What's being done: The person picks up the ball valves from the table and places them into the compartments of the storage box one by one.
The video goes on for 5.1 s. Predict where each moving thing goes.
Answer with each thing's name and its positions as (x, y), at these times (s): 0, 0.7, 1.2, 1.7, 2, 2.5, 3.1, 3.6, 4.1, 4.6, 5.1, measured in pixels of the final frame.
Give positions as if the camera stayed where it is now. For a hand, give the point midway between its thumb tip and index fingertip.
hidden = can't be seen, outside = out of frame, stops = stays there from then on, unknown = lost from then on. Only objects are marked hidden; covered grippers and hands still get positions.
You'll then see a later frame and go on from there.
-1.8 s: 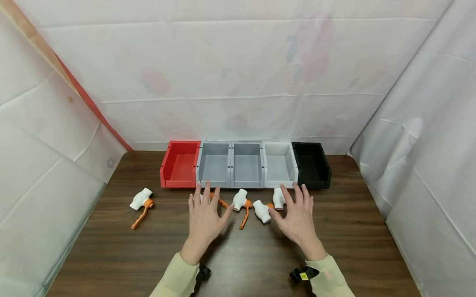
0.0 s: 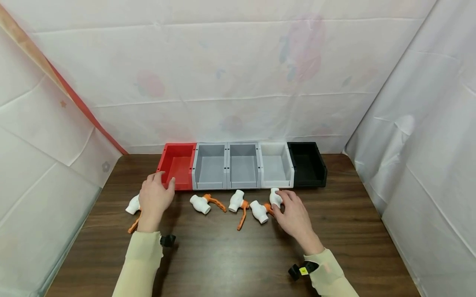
white ball valve with orange handle: (277, 199) (277, 199) (277, 199) (277, 199) (277, 199) (277, 199) (274, 200) (275, 199) (276, 198) (279, 194) (285, 187)
left hand: (160, 177) (155, 174) stops
right hand: (269, 200) (267, 202) (267, 201) (267, 200) (266, 200) (265, 201) (266, 203) (266, 204) (266, 201) (269, 198) (275, 190)

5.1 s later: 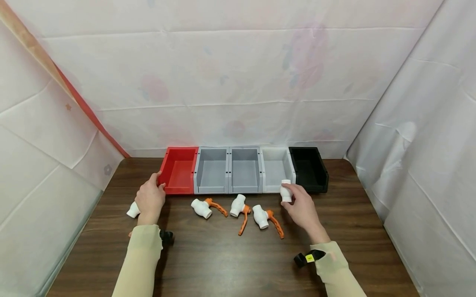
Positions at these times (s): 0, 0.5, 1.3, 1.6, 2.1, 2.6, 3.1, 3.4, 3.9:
white ball valve with orange handle: (287, 191) (296, 185) (306, 171) (306, 166) (306, 163) stops
right hand: (276, 194) (286, 187) (296, 173) (296, 168) (297, 164) (297, 164) (298, 165) (298, 165) (296, 162)

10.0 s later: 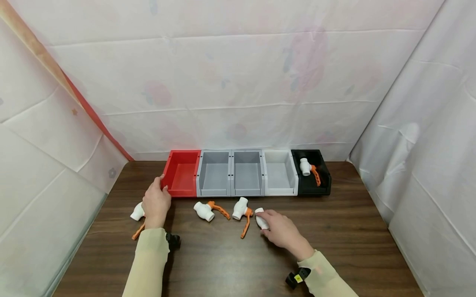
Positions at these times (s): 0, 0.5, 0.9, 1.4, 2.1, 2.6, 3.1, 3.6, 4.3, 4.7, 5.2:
white ball valve with orange handle: (263, 219) (262, 220) (263, 220) (263, 221) (266, 214) (272, 205) (276, 194) (277, 188) (277, 176) (278, 172) (277, 166)
right hand: (253, 224) (253, 224) (254, 224) (254, 224) (257, 217) (263, 207) (267, 197) (269, 189) (268, 178) (269, 173) (269, 166)

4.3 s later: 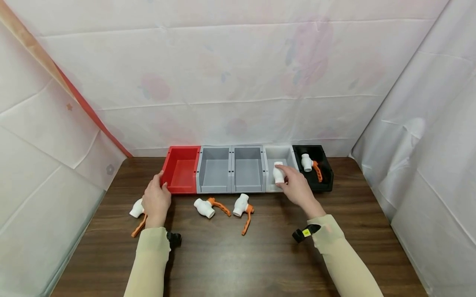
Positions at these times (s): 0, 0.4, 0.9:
white ball valve with orange handle: (279, 173) (279, 168) (279, 162)
right hand: (270, 175) (270, 169) (270, 162)

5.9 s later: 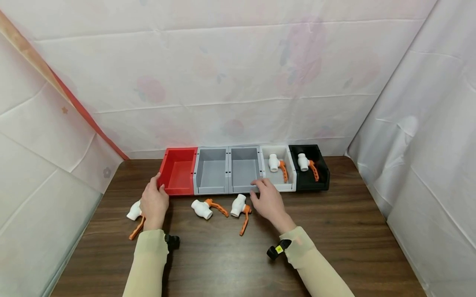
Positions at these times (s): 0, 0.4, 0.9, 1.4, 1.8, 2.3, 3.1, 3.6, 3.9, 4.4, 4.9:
white ball valve with orange handle: (240, 206) (240, 206) (240, 206) (238, 206) (238, 206) (238, 206) (239, 205) (241, 203) (241, 195) (242, 184) (243, 171)
right hand: (245, 189) (236, 198) (229, 205) (227, 207) (227, 209) (228, 210) (228, 209) (230, 206) (231, 199) (232, 188) (232, 175)

